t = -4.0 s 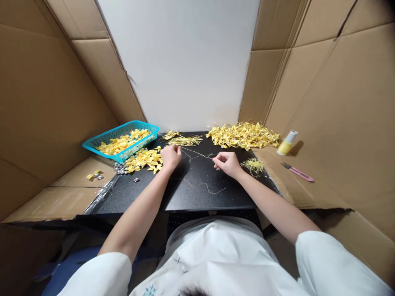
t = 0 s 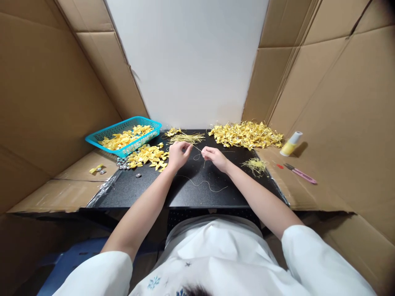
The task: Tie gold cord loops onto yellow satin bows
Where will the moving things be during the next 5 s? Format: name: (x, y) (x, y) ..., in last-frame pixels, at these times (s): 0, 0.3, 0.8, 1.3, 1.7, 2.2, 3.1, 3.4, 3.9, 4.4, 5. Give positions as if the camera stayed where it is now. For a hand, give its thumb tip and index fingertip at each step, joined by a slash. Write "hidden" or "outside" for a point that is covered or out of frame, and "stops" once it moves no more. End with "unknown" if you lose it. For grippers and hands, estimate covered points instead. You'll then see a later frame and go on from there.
long thin yellow thread: (197, 150) (198, 153) (197, 154) (196, 151) (200, 153) (199, 168) (215, 196) (215, 196) (214, 192) stops
left hand: (191, 146)/(191, 150) (189, 146)/(188, 150) (188, 145)/(188, 149) (182, 142)/(182, 145) (189, 145)/(188, 148) (192, 144)/(190, 147) (212, 205)/(212, 208) (210, 201)/(209, 206) (209, 199)/(209, 201) (212, 197)/(211, 202) (211, 195)/(209, 199)
right hand: (200, 153)/(205, 157) (204, 160)/(209, 164) (202, 160)/(202, 164) (203, 160)/(207, 163) (225, 136)/(231, 144) (220, 173)/(221, 172) (220, 210)/(227, 218) (220, 211)/(229, 218) (230, 195)/(224, 189) (215, 188)/(217, 193) (218, 190)/(213, 187)

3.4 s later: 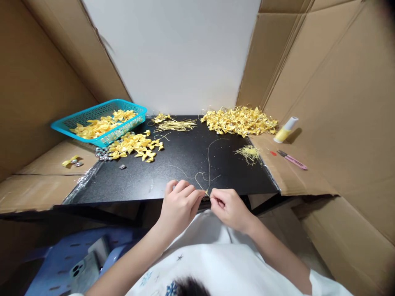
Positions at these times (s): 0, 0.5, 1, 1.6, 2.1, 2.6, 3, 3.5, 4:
long thin yellow thread: (207, 186) (206, 183) (206, 185) (207, 183) (211, 176) (207, 178) (209, 178) (209, 175) (210, 169)
left hand: (201, 192)/(201, 197) (200, 190)/(200, 192) (204, 188)/(202, 193) (202, 186)/(200, 189) (204, 190)/(200, 196) (202, 182)/(197, 189) (196, 180)/(193, 185) (186, 173)/(184, 179) (198, 184)/(195, 189)
right hand: (213, 201)/(221, 207) (222, 185)/(217, 179) (207, 179)/(209, 184) (210, 180)/(205, 178) (218, 154)/(217, 153) (205, 188)/(210, 195) (223, 183)/(223, 189) (254, 174)/(257, 185) (200, 189)/(200, 189)

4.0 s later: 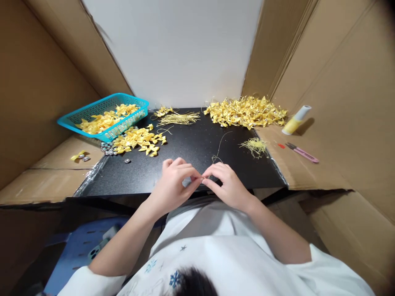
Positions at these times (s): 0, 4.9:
long thin yellow thread: (214, 162) (156, 169)
left hand: (201, 178)/(199, 183) (163, 140)/(161, 143)
right hand: (204, 182)/(204, 183) (209, 198)/(198, 164)

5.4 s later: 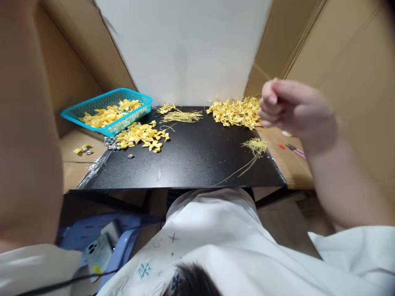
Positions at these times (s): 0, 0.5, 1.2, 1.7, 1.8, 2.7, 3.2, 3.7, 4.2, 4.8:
long thin yellow thread: (259, 72) (223, 127) (206, 129) (206, 131) (206, 132) (200, 132) (201, 131) (192, 117) (202, 117) (191, 115)
right hand: (267, 79)/(272, 104) (219, 89)/(218, 83) (208, 139)/(208, 137) (206, 139)/(206, 139) (207, 139)/(206, 142) (201, 156)/(202, 156) (200, 180)/(200, 180) (192, 133)/(195, 125) (209, 116)/(206, 114) (194, 132)/(195, 126)

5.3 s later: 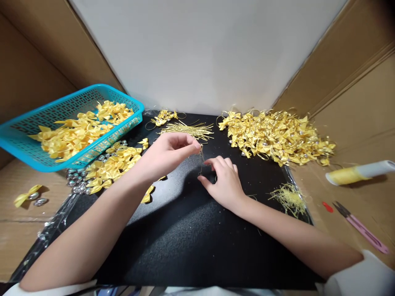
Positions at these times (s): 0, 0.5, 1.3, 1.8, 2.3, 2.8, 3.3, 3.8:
long thin yellow thread: (202, 163) (200, 162) (208, 182) (217, 177) (209, 172) (205, 172) (206, 172) (205, 184)
left hand: (203, 147)/(199, 153) (201, 146)/(197, 152) (195, 141)/(189, 147) (191, 146)/(190, 151) (198, 144)/(196, 149) (201, 149)/(200, 154) (196, 144)/(194, 150) (191, 141)/(189, 145)
right hand: (200, 177)/(204, 166) (198, 167)/(199, 174) (219, 237)/(224, 246) (246, 221)/(256, 239) (228, 199)/(232, 195) (205, 149)/(209, 153) (209, 182)/(217, 186) (218, 248)/(226, 244)

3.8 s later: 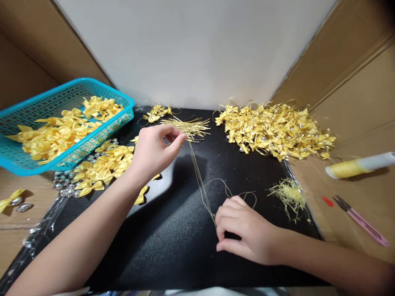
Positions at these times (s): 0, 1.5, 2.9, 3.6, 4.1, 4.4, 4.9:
long thin yellow thread: (201, 183) (194, 161) (195, 153) (184, 159) (195, 176) (203, 173) (202, 212)
left hand: (185, 137)/(183, 142) (157, 122)/(153, 128) (158, 124)/(157, 130) (157, 122)/(157, 129) (166, 128)/(163, 133) (172, 131)/(167, 137) (186, 179)/(180, 188)
right hand: (216, 249)/(224, 244) (331, 154)/(337, 166) (211, 150)/(213, 154) (197, 172)/(199, 176) (222, 227)/(233, 237) (234, 222)/(246, 235) (223, 276)/(229, 285)

